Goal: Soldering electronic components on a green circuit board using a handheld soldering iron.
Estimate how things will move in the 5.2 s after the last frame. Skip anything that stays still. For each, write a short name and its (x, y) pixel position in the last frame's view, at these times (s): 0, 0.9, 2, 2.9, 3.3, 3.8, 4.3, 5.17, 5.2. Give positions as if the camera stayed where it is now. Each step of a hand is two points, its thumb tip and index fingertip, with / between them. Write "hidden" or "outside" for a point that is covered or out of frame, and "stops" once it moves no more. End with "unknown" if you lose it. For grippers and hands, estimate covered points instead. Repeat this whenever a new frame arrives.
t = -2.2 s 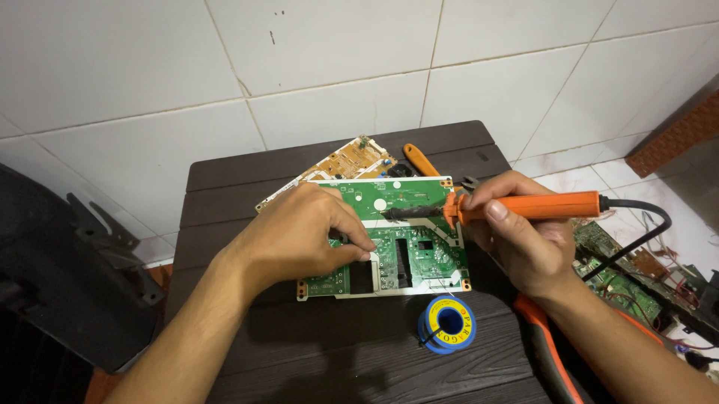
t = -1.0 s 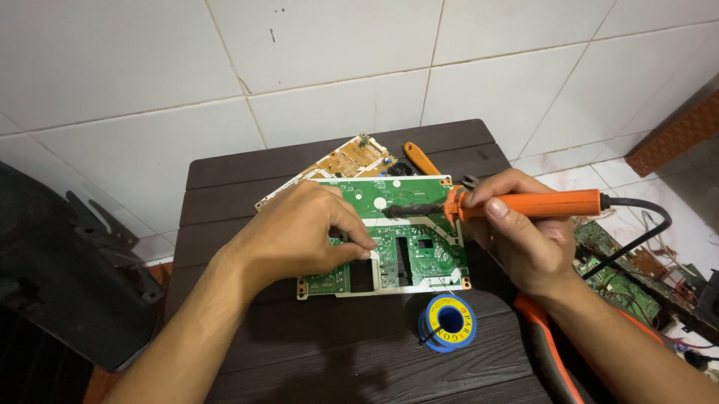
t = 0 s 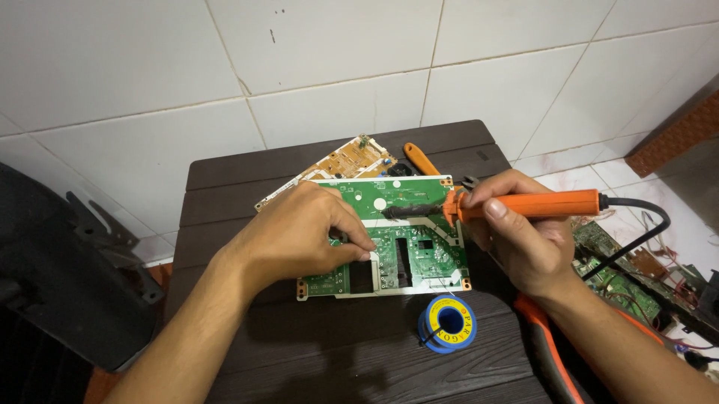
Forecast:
orange-handled soldering iron: (506, 205) (506, 205) (488, 210) (530, 196) (524, 198) (527, 205) (519, 210) stops
green circuit board with white border: (383, 237) (383, 237) (383, 237) (400, 248) (399, 250) (392, 244) stops
left hand: (361, 255)/(370, 251) (362, 255)/(372, 251) (351, 260)/(363, 243) (358, 240)/(355, 193) (354, 251)/(352, 198) (372, 275)/(377, 244) (376, 275)/(381, 268) (375, 224)/(378, 213) (374, 226)/(377, 216)
right hand: (488, 204)/(467, 200) (491, 208)/(471, 204) (478, 208)/(464, 197) (511, 186)/(506, 176) (502, 189)/(492, 183) (520, 184)/(497, 204) (507, 190)/(488, 215) (502, 192)/(486, 217) (501, 191)/(484, 216)

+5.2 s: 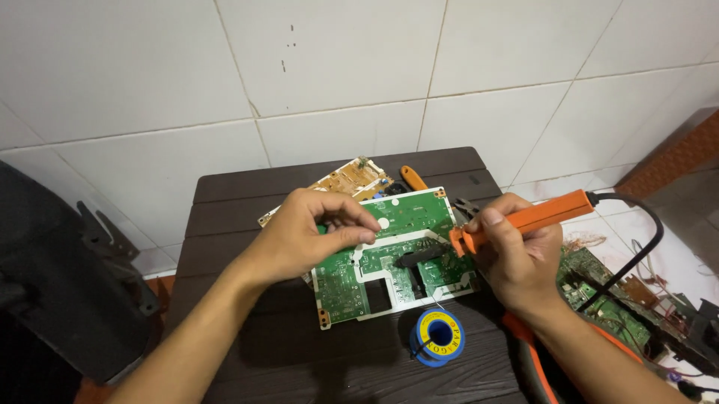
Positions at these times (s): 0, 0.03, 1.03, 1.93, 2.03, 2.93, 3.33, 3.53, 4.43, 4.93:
left hand: (375, 233)/(378, 224) (374, 235)/(377, 227) (370, 269)/(371, 261) (371, 274)/(372, 271) stops
right hand: (488, 209)/(474, 231) (486, 208)/(472, 230) (492, 209)/(479, 230) (480, 203)/(464, 223) (482, 203)/(465, 223) (480, 203)/(466, 231) (485, 198)/(470, 224) (485, 200)/(470, 226) (473, 204)/(463, 228) (476, 205)/(466, 228)

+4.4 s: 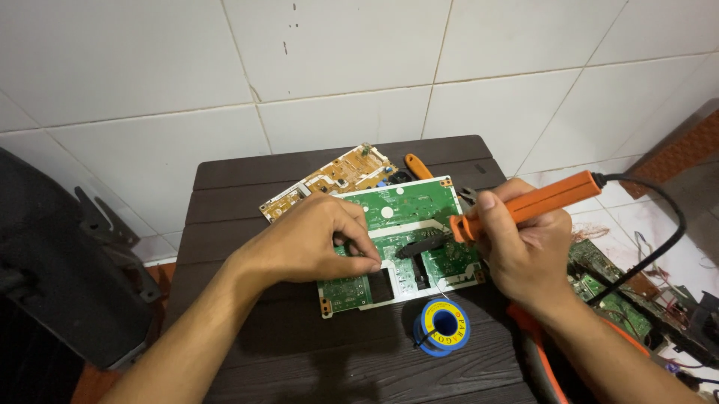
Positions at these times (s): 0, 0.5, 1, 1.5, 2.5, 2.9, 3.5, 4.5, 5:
left hand: (380, 265)/(379, 261) (380, 265)/(379, 262) (375, 267)/(370, 264) (371, 263)/(372, 262) (374, 262)/(378, 262) (374, 261)/(379, 260) (373, 258)/(378, 257) (366, 255)/(375, 254) (366, 256)/(375, 256)
right hand: (483, 193)/(471, 217) (485, 194)/(474, 217) (484, 200)/(475, 224) (490, 193)/(471, 215) (496, 195)/(483, 217) (496, 194)/(486, 217) (498, 193)/(487, 215) (494, 193)/(480, 217) (495, 192)/(481, 216)

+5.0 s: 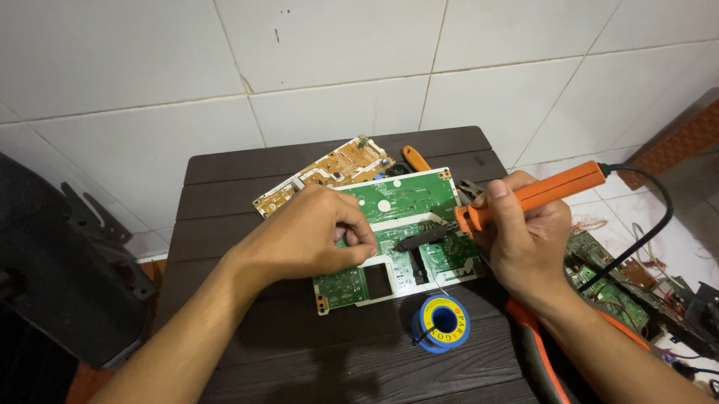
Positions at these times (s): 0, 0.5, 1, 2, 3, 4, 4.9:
orange-handled soldering iron: (509, 203) (509, 203) (509, 204) (516, 202) (516, 202) (541, 196) (538, 198)
left hand: (363, 251)/(372, 251) (364, 251)/(372, 249) (363, 250)/(372, 250) (362, 251)/(371, 252) (369, 254)/(373, 253) (374, 217)/(362, 218) (356, 229)/(361, 222)
right hand: (495, 184)/(480, 209) (498, 183)/(484, 207) (498, 185)/(483, 211) (503, 181)/(483, 204) (503, 180)/(486, 202) (535, 169)/(510, 190) (529, 171)/(508, 195)

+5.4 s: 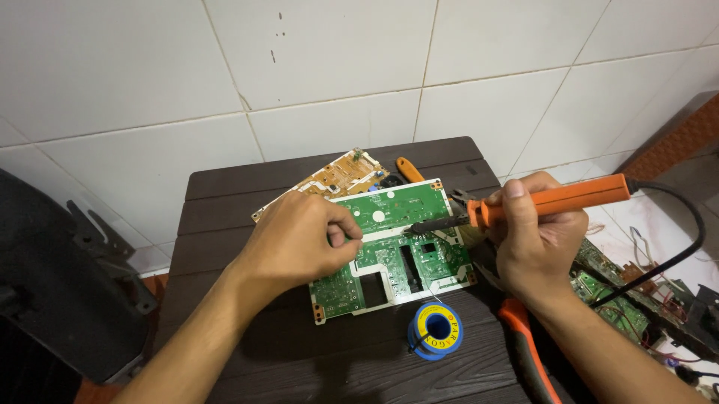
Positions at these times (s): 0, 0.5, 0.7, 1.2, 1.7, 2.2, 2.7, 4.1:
orange-handled soldering iron: (524, 205) (522, 206) (521, 206) (522, 205) (521, 206) (520, 207) (508, 208) (494, 213)
left hand: (353, 246)/(355, 241) (352, 248)/(359, 240) (351, 245)/(358, 242) (351, 253)/(354, 242) (358, 234)/(364, 234) (354, 239)/(364, 231) (360, 232)/(357, 243) (361, 230)/(354, 237)
right hand: (515, 180)/(495, 202) (511, 181)/(494, 203) (513, 181)/(494, 202) (515, 180)/(494, 201) (514, 181)/(492, 200) (511, 182)/(492, 200) (497, 187)/(478, 198) (478, 197)/(459, 206)

